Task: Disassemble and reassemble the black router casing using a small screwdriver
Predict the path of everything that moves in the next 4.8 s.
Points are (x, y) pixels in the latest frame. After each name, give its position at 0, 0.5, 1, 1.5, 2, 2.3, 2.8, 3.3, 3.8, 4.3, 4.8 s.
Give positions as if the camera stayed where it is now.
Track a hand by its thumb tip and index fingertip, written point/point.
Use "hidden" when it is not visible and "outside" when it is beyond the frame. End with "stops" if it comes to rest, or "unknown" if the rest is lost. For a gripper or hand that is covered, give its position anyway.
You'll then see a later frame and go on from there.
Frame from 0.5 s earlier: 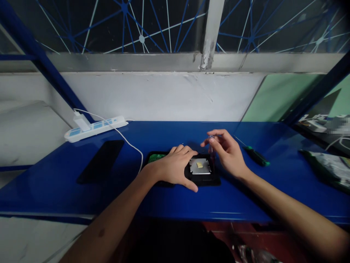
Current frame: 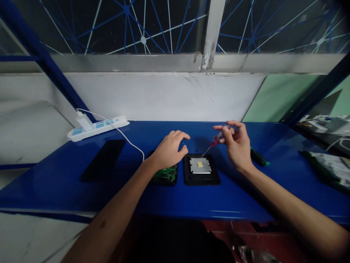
small screwdriver with clear and red handle: (215, 141) (209, 138) (213, 143) (211, 147) (209, 149) (208, 151) (207, 150) (206, 153) (209, 153) (207, 153) (206, 150)
left hand: (186, 147)/(191, 142) (188, 152)/(195, 152) (188, 154)/(191, 151) (200, 195)/(193, 160) (211, 196)/(200, 160) (210, 196)/(200, 160) (210, 197)/(200, 161) (209, 195)/(204, 162) stops
right hand: (223, 128)/(228, 125) (218, 130)/(226, 129) (217, 131)/(220, 126) (214, 137)/(219, 123) (210, 145)/(215, 133) (210, 145)/(215, 132) (212, 146)/(212, 135) (209, 145)/(212, 137) (211, 146)/(215, 143) (212, 147)/(211, 143) (214, 143)/(209, 136)

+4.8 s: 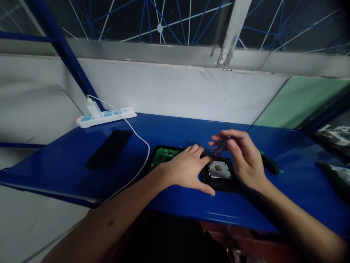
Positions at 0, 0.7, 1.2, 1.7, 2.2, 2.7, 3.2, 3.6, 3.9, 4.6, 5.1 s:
right hand: (228, 144)/(223, 135) (230, 143)/(227, 133) (219, 149)/(224, 140) (219, 154)/(223, 144) (226, 146)/(222, 135) (226, 145)/(225, 133) (227, 145)/(226, 134) (221, 148)/(225, 138) (222, 147)/(227, 135) (233, 146)/(226, 136) (224, 148)/(225, 135)

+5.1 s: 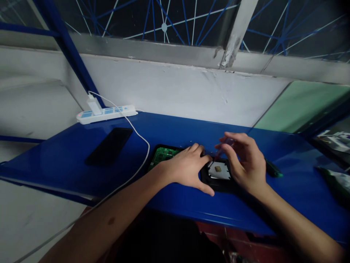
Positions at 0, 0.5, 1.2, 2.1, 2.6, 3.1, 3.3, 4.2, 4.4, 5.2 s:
small screwdriver with clear and red handle: (220, 151) (221, 151) (223, 141) (240, 136) hidden hidden hidden hidden hidden hidden
silver metal plate with yellow pad: (219, 170) (219, 170) (219, 170) (219, 170) (219, 170) (208, 170) (209, 170) (211, 153) (211, 149) (209, 146)
left hand: (214, 197)/(212, 161) (212, 196)/(211, 160) (209, 177)/(201, 159) (209, 151)/(204, 153) (207, 150)/(204, 151) (206, 149)/(202, 149) (206, 150)/(203, 150) (207, 162)/(210, 146) (205, 157)/(210, 142) (203, 153)/(207, 138)
right hand: (224, 149)/(226, 135) (225, 148)/(225, 133) (236, 135)/(241, 127) (234, 132)/(237, 125) (220, 145)/(222, 142) (210, 182)/(207, 165) (210, 181)/(207, 164) (211, 163)/(213, 145) (212, 162)/(213, 141) (214, 155)/(213, 138)

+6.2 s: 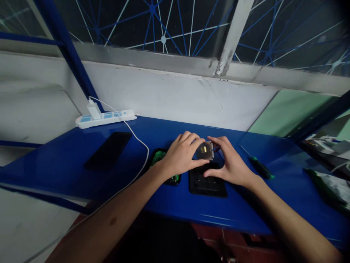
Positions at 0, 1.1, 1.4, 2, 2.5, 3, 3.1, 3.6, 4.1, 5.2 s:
silver metal plate with yellow pad: (205, 150) (205, 153) (204, 150) (204, 148) (204, 148) (202, 150) (202, 151) (205, 153) (213, 157) (205, 149)
left hand: (208, 162)/(204, 144) (208, 164)/(208, 146) (205, 161)/(204, 142) (202, 158)/(201, 141) (200, 157)/(200, 140) (198, 158)/(199, 142) (198, 158)/(199, 143) (206, 161)/(206, 145) (216, 171)/(216, 145) (202, 158)/(204, 142)
right hand: (204, 175)/(208, 140) (206, 162)/(206, 146) (207, 159)/(207, 143) (209, 157)/(208, 141) (209, 157)/(208, 141) (207, 160)/(209, 142) (207, 161)/(209, 143) (207, 169)/(209, 140) (206, 170)/(206, 150) (210, 160)/(209, 141)

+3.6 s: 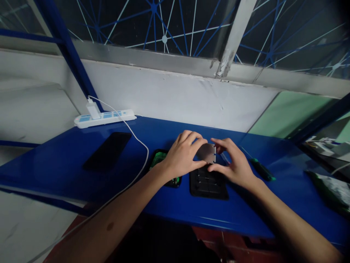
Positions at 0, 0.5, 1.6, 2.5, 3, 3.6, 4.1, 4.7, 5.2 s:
small screwdriver with clear and red handle: hidden hidden hidden (222, 143) (220, 148) (224, 137) (220, 143) (220, 143) (230, 149)
silver metal plate with yellow pad: (206, 153) (214, 158) (206, 150) (206, 173) stops
left hand: (208, 162)/(207, 145) (218, 172)/(218, 146) (203, 159)/(205, 143) (204, 183)/(204, 169) (206, 183)/(206, 169) (202, 182)/(203, 166) (204, 181)/(205, 166) (205, 183)/(205, 167) (212, 194)/(207, 167)
right hand: (208, 170)/(211, 140) (207, 171)/(207, 151) (211, 161)/(211, 142) (219, 142)/(215, 141) (215, 151)/(219, 146) (224, 141)/(222, 130) (224, 139)/(229, 132) (224, 139)/(229, 133) (237, 140)/(241, 134)

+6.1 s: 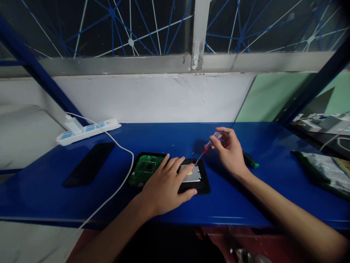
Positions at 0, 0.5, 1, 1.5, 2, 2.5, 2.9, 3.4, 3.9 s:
small screwdriver with clear and red handle: (208, 146) (210, 146) (210, 147) (207, 146) (199, 145) (199, 146) (203, 148) (203, 147) (202, 150)
left hand: (194, 191)/(193, 167) (194, 191)/(194, 169) (193, 189)/(195, 168) (193, 188)/(194, 167) (196, 191)/(192, 166) (196, 191)/(191, 166) (199, 198)/(192, 166) (199, 201)/(193, 168) (199, 204)/(193, 169)
right hand: (212, 137)/(216, 131) (213, 137)/(217, 131) (213, 137)/(218, 130) (210, 142)/(212, 129) (203, 144)/(199, 130) (203, 146)/(200, 130) (203, 146)/(200, 131) (209, 145)/(205, 125) (205, 148)/(206, 128)

